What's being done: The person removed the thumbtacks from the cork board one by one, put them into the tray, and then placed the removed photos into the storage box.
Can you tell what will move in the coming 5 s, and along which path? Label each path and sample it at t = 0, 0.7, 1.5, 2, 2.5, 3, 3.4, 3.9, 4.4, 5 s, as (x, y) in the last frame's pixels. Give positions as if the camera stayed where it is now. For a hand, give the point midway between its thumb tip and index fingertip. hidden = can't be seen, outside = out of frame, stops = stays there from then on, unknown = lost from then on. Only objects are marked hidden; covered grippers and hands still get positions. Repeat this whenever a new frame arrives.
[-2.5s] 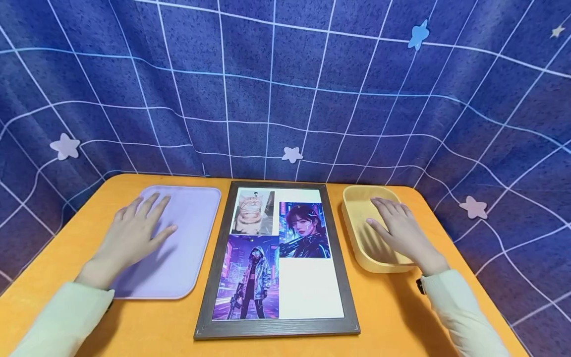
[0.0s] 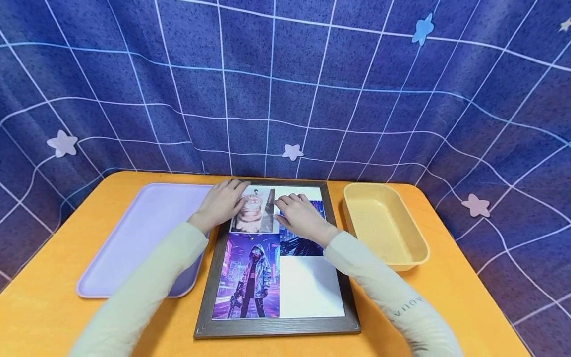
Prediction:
right hand: (269, 211) (262, 216) (259, 223) stops

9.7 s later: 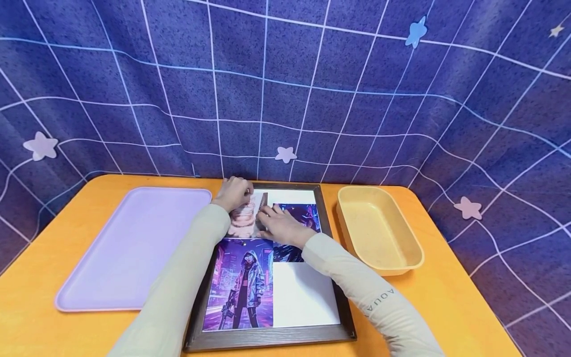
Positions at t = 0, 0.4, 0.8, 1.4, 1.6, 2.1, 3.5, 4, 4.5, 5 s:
small dark thumbtack: hidden hidden hidden hidden hidden hidden (247, 192) (230, 195) (208, 200) (192, 208)
left hand: (243, 194) (243, 194) (244, 194) (244, 194) (243, 194) (244, 194) (241, 191) (223, 195) (200, 200) (185, 207)

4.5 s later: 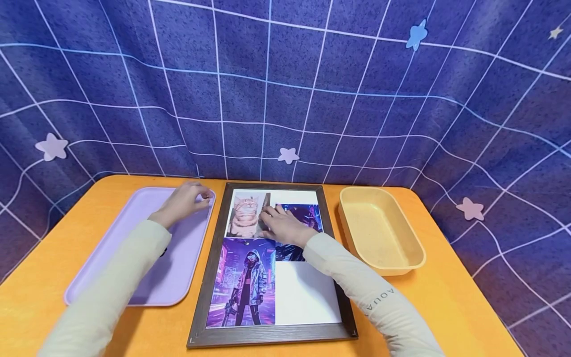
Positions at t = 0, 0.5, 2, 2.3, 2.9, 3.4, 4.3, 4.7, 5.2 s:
small dark thumbtack: (212, 199) (196, 207) hidden hidden hidden hidden hidden hidden hidden
left hand: (204, 200) (190, 206) (199, 200) (209, 197) (230, 197) (234, 196) (239, 196) stops

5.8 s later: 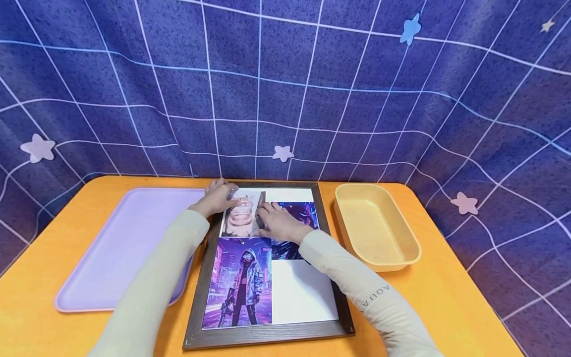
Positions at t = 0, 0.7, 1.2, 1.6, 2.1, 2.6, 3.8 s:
right hand: (250, 223) (251, 219) (256, 213) (265, 206) (289, 198) (325, 199) (390, 205)

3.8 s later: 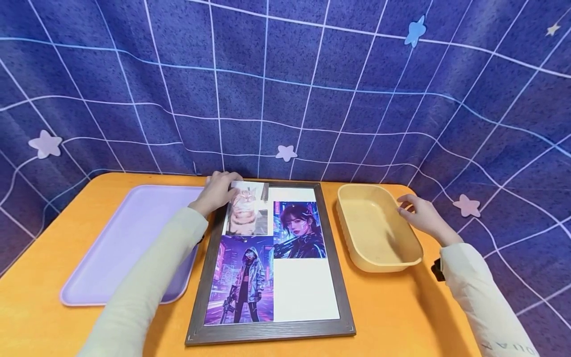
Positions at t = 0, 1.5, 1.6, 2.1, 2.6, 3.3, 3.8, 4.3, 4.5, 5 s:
orange cat photo: (248, 207) (248, 203) (248, 202) (249, 197) (256, 194) (284, 196) (318, 205) (342, 202) (349, 201) (366, 210)
left hand: (235, 185) (235, 175) (235, 175) (235, 168) (242, 163) (269, 165) (305, 172) (323, 169) (327, 170) (342, 179)
right hand: (392, 206) (401, 216) stops

